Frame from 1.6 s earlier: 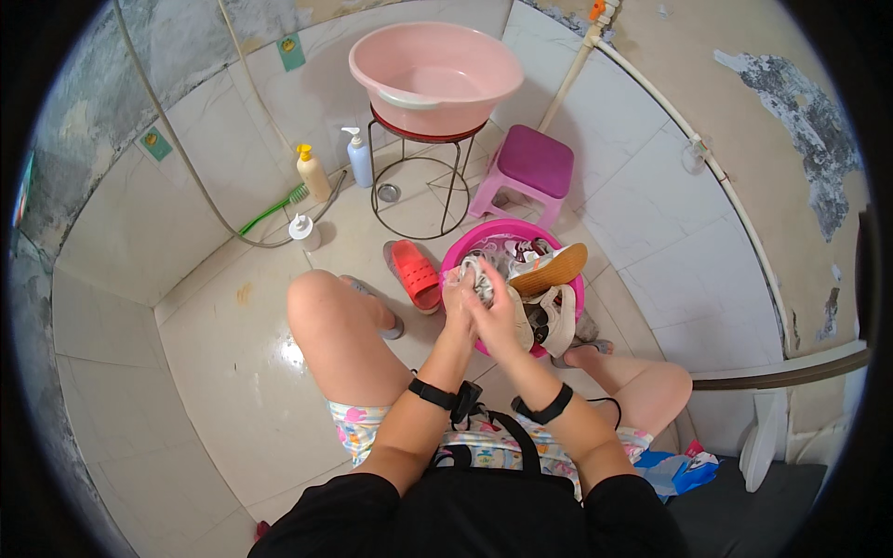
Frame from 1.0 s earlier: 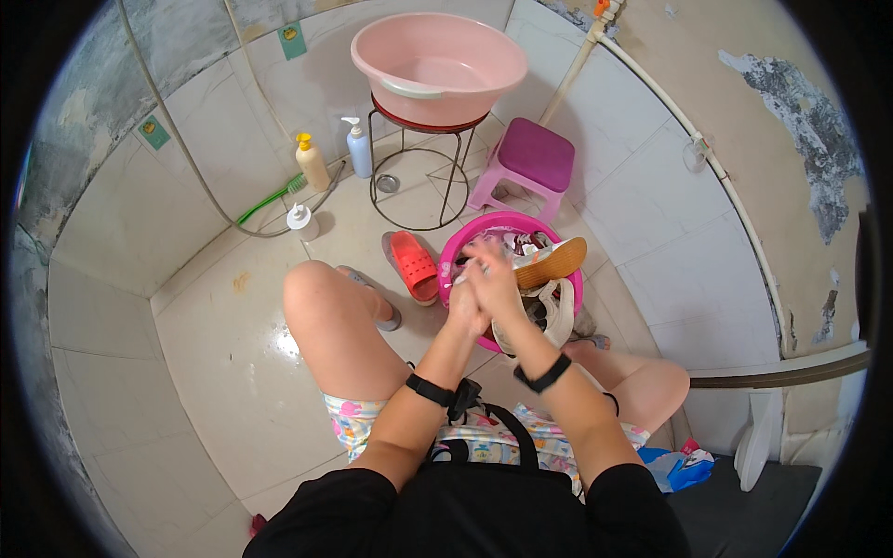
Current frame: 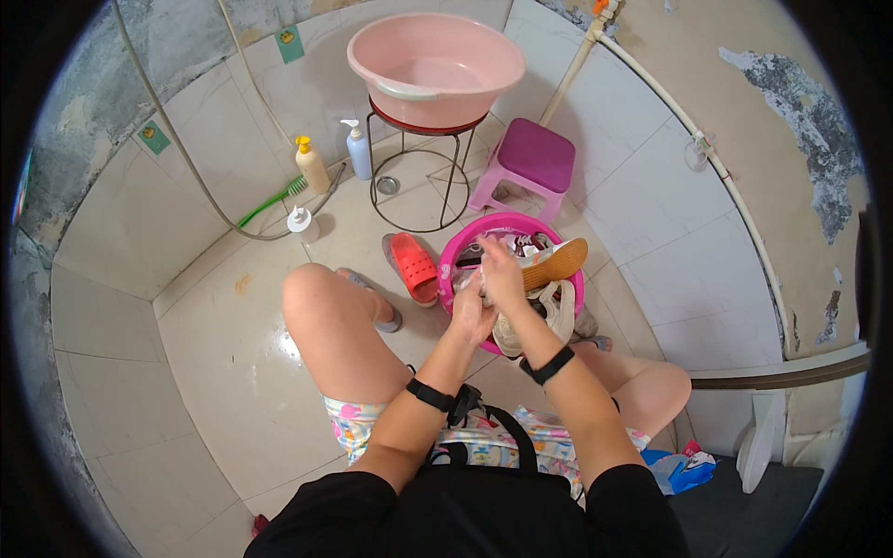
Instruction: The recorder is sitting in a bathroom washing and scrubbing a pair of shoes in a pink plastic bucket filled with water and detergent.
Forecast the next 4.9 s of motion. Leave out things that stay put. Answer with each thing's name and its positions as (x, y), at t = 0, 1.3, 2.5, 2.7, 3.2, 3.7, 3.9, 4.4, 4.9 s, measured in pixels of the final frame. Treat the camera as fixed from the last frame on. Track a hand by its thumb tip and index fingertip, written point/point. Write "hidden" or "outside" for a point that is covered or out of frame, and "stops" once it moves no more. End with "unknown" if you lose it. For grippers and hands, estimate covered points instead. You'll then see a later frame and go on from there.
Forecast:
bunch of white shoelaces: (481, 283) (480, 274) (494, 272) (472, 270) (498, 263) (507, 273) (508, 270) (488, 278) (474, 280)
left hand: (477, 272)/(487, 259) (475, 269)/(490, 258) (480, 263)/(503, 260) (464, 259)/(480, 251) (486, 262)/(494, 255) (494, 261)/(500, 265) (483, 257)/(494, 261) (480, 263)/(487, 248) (479, 271)/(488, 258)
right hand: (486, 257)/(484, 240) (481, 265)/(474, 245) (492, 261)/(488, 265) (480, 284)/(476, 268) (542, 239)/(515, 237) (520, 247)/(505, 253) (536, 238)/(517, 248) (493, 259)/(487, 247) (475, 274)/(472, 256)

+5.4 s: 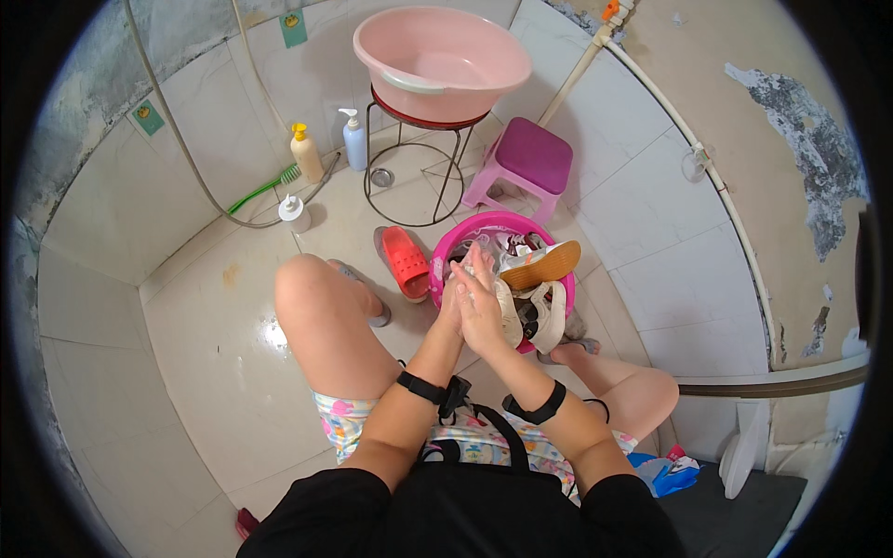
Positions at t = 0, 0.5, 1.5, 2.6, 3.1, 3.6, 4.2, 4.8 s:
bunch of white shoelaces: (467, 276) (476, 284) (495, 282) (493, 281) (498, 279) (501, 277) (512, 273) (508, 273)
left hand: (474, 268)/(485, 251) (478, 269)/(496, 259) (491, 270)/(502, 261) (469, 262)/(494, 259) (469, 261)/(496, 259) (493, 267)/(505, 256) (506, 272)/(503, 256) (473, 260)/(490, 270)
right hand: (474, 271)/(472, 254) (484, 265)/(478, 253) (497, 257)/(492, 241) (485, 277)/(486, 257) (493, 263)/(491, 272) (503, 256)/(506, 234) (549, 247)/(522, 240) (527, 252)/(525, 247)

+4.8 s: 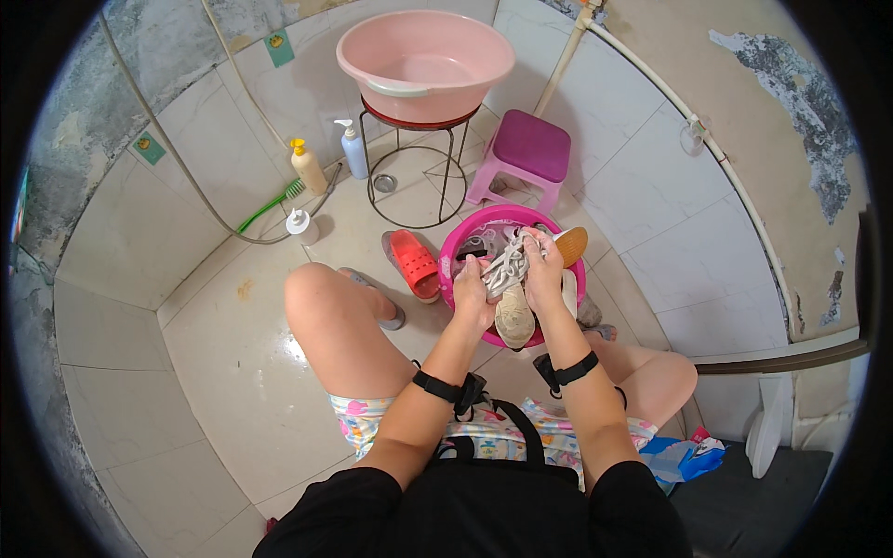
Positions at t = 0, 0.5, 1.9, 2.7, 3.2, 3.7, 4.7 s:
bunch of white shoelaces: (507, 265) (499, 287) (505, 282) (487, 282) (474, 277) (465, 276) (496, 279)
left hand: (470, 256)/(488, 264) (483, 263)/(499, 267) (507, 272)/(521, 263) (480, 261)/(498, 253) (468, 260)/(491, 254) (453, 267)/(470, 251) (486, 259)/(499, 253)
right hand: (522, 241)/(520, 236) (490, 268)/(496, 277) (504, 266)/(508, 272) (498, 245)/(493, 232) (469, 269)/(472, 253) (472, 270)/(468, 255) (504, 260)/(500, 260)

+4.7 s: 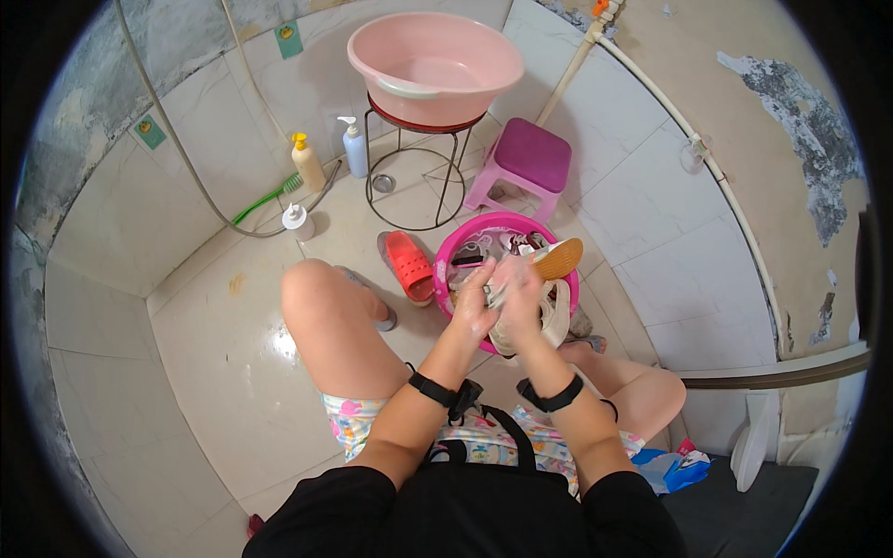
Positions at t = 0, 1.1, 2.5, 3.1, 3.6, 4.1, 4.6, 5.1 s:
bunch of white shoelaces: (497, 286) (492, 284) (467, 287) (471, 307) (480, 295) (500, 298) (464, 302) (504, 305)
left hand: (487, 266)/(500, 260) (485, 267)/(500, 262) (457, 270)/(478, 255) (464, 268)/(474, 266) (478, 270)/(493, 267) (501, 273)/(515, 278) (460, 278)/(467, 289) (497, 277)/(506, 286)
right hand: (506, 268)/(503, 267) (495, 262)/(490, 241) (464, 309)/(460, 277) (464, 288)/(464, 280) (466, 266)/(462, 264) (500, 250)/(484, 255) (452, 295)/(449, 302) (497, 255)/(500, 276)

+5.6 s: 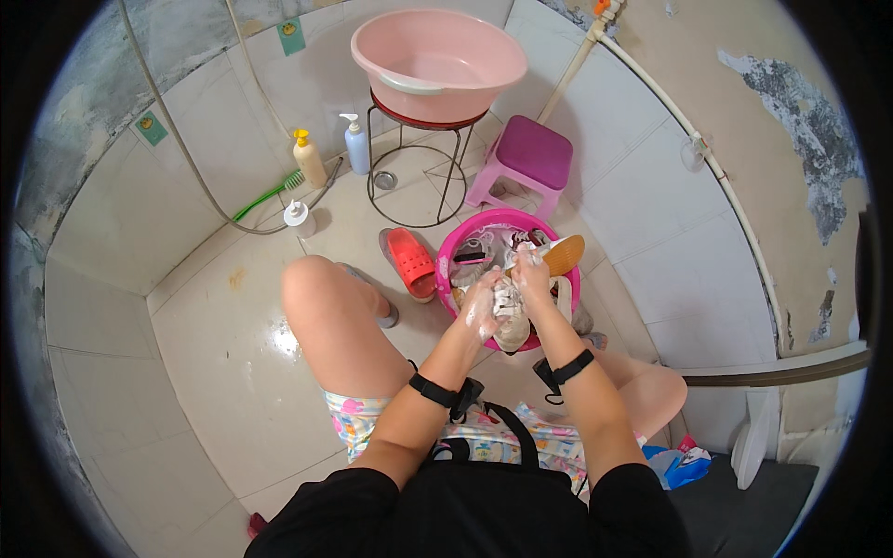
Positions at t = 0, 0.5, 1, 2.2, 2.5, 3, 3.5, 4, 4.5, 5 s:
bunch of white shoelaces: (507, 293) (507, 279) (497, 276) (504, 272) (493, 282) (503, 276) (505, 268) (507, 254) (506, 259) (496, 260)
left hand: (498, 268)/(502, 278) (499, 268)/(511, 256) (492, 264)/(505, 254) (495, 259)/(512, 249) (459, 265)/(488, 261) (479, 258)/(501, 255) (489, 261)/(481, 238) (497, 257)/(494, 247) (465, 247)/(478, 245) (468, 245)/(480, 238)
right hand: (521, 246)/(515, 262) (513, 250)/(506, 238) (498, 247)/(491, 233) (504, 243)/(499, 229) (478, 277)/(480, 268) (509, 250)/(497, 258) (522, 253)/(513, 237) (512, 261)/(517, 237) (563, 240)/(549, 236) (503, 288)/(510, 279)

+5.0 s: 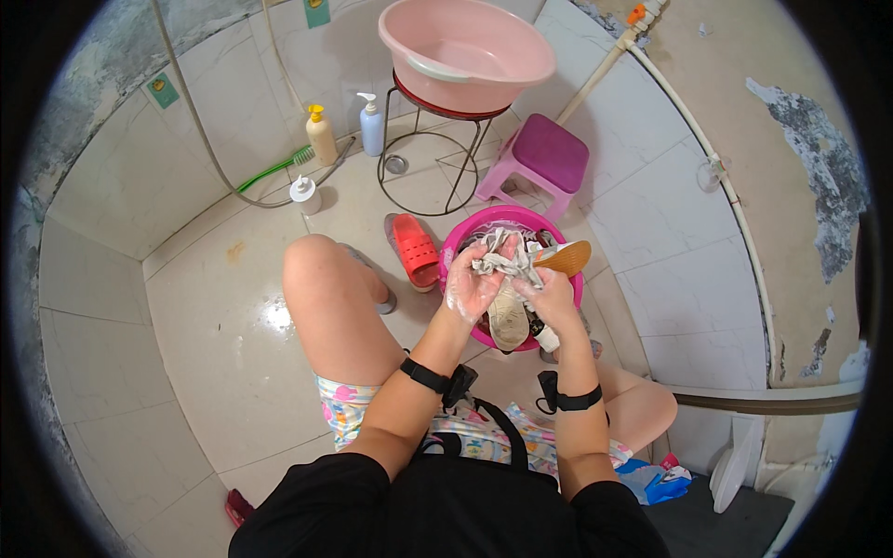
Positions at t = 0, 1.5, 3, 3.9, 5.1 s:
bunch of white shoelaces: (508, 259) (495, 279) (516, 243) (511, 268) (501, 270)
left hand: (482, 240)/(495, 235) (495, 256)/(503, 266) (508, 234)/(512, 235) (515, 251)/(528, 248) (492, 245)/(507, 239)
right hand: (512, 289)/(519, 280) (511, 255)/(502, 257) (535, 245)/(529, 244) (515, 245)/(510, 233) (500, 259)/(495, 249)

